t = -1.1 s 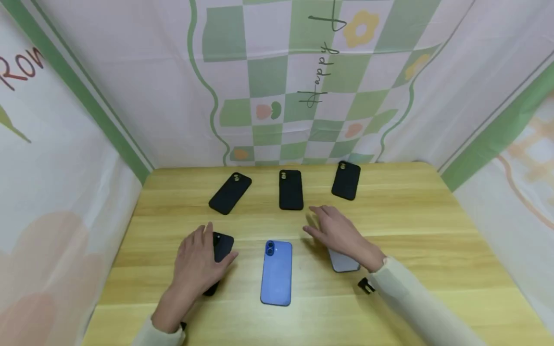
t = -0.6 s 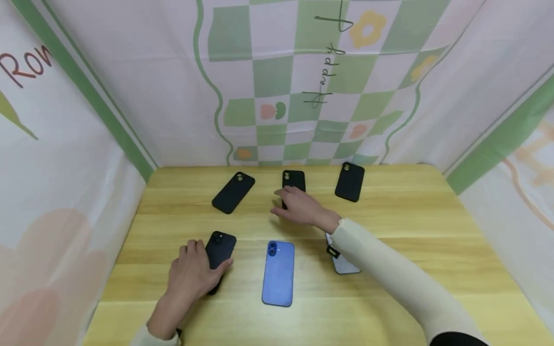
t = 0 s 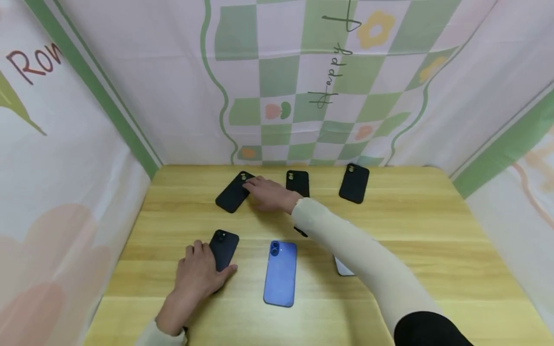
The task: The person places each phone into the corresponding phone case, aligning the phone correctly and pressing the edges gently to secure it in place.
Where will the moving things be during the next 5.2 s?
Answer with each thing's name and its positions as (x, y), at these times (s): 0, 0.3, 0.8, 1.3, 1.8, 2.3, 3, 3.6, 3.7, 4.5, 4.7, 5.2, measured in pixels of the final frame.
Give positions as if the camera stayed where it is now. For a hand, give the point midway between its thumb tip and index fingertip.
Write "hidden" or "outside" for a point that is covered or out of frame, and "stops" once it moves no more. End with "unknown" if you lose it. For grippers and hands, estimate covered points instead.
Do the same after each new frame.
dark gray phone: (221, 258) (221, 258) (221, 258) (221, 258) (222, 258) (222, 257) (222, 256) (223, 263) (224, 265) (222, 251) (225, 248) (237, 237)
black phone case: (235, 191) (235, 191) (237, 191) (242, 195) (245, 196) (244, 197) (244, 202) (246, 198) (250, 198) (268, 200) (271, 200) (284, 197)
left hand: (231, 257) (232, 259) (230, 260) (230, 260) (230, 261) (230, 260) (231, 258) (234, 258) (235, 260) (235, 242) (239, 235) (252, 224)
right hand: (260, 195) (252, 196) (240, 196) (247, 203) (257, 189) (253, 202) (249, 204) (257, 201) (261, 199) (278, 204) (281, 204) (290, 197)

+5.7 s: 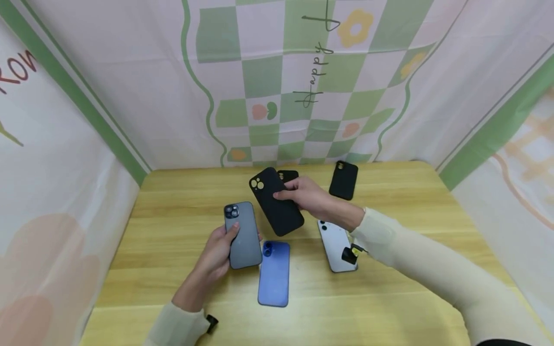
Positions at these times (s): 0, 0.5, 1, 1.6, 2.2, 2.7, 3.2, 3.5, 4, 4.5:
dark gray phone: (242, 235) (256, 234) (261, 238) (266, 234) (265, 231) (263, 231) (265, 235) stops
black phone case: (276, 201) (280, 210) (273, 220) (264, 227) (264, 230) (263, 231) (265, 235) stops
left hand: (253, 220) (262, 216) (268, 211) (269, 210) (272, 213) (271, 214) (276, 217) stops
right hand: (285, 197) (289, 206) (282, 214) (273, 218) (274, 226) (283, 227) (279, 198) (272, 205) (275, 206) (279, 208)

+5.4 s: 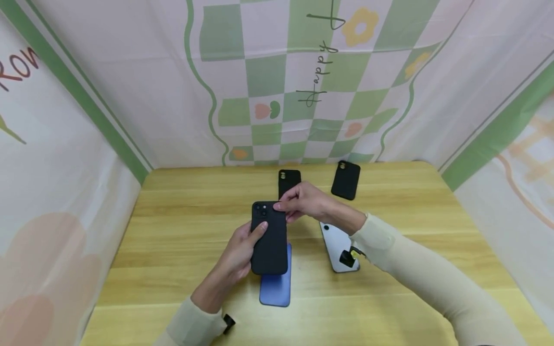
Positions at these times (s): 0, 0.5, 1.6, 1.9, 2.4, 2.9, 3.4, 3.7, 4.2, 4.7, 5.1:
dark gray phone: (269, 237) (271, 239) (259, 223) (258, 219) (255, 215) (258, 222) (267, 239) (271, 240) (265, 232) (261, 226) (263, 227)
black phone case: (269, 237) (271, 239) (259, 223) (258, 219) (255, 215) (258, 222) (267, 239) (271, 240) (265, 232) (261, 226) (263, 227)
left hand: (281, 219) (282, 225) (266, 210) (262, 206) (260, 202) (262, 212) (270, 228) (274, 230) (267, 220) (259, 217) (260, 218)
right hand: (288, 211) (287, 212) (282, 213) (281, 215) (282, 217) (286, 224) (292, 236) (295, 235) (295, 229) (297, 222) (299, 221)

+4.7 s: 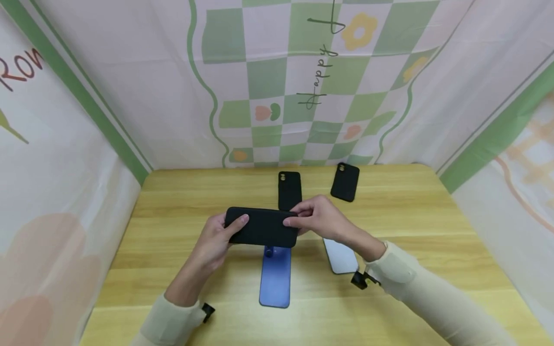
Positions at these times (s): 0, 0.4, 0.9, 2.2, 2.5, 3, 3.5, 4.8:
dark gray phone: (261, 227) (263, 228) (264, 229) (277, 255) (277, 251) (270, 239) stops
black phone case: (261, 227) (263, 228) (264, 229) (277, 255) (277, 251) (270, 239) stops
left hand: (259, 218) (261, 219) (262, 220) (287, 247) (288, 242) (280, 232) (277, 227) (279, 225)
right hand: (297, 223) (299, 222) (302, 224) (306, 239) (304, 231) (307, 227) stops

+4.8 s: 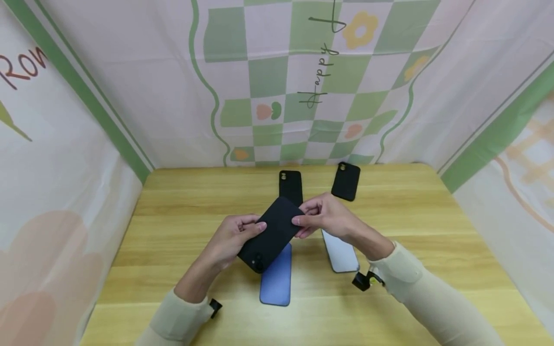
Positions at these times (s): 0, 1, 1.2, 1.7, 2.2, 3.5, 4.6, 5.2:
dark gray phone: (271, 235) (269, 231) (271, 238) (266, 237) (250, 221) (210, 251) stops
black phone case: (271, 235) (269, 231) (271, 238) (266, 237) (250, 221) (210, 251) stops
left hand: (279, 223) (272, 223) (277, 232) (268, 224) (252, 222) (215, 246) (211, 247) (212, 232)
right hand: (305, 223) (303, 223) (292, 230) (284, 235) (270, 223) (233, 254) (234, 255) (238, 245)

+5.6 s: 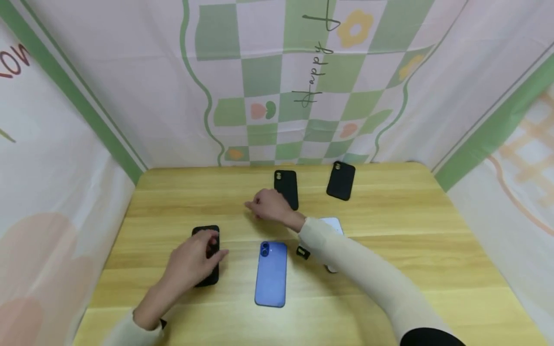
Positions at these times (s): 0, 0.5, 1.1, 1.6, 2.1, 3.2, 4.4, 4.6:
blue phone: (271, 274) (271, 274) (271, 274) (272, 273) (271, 272) (267, 264) (258, 242) (257, 238)
left hand: (234, 242) (268, 255) (281, 270) (283, 274) (284, 277) (273, 269) (269, 233) (268, 225)
right hand: (261, 210) (295, 184) (295, 185) (294, 191) (293, 191) (295, 193) (309, 185) (307, 182)

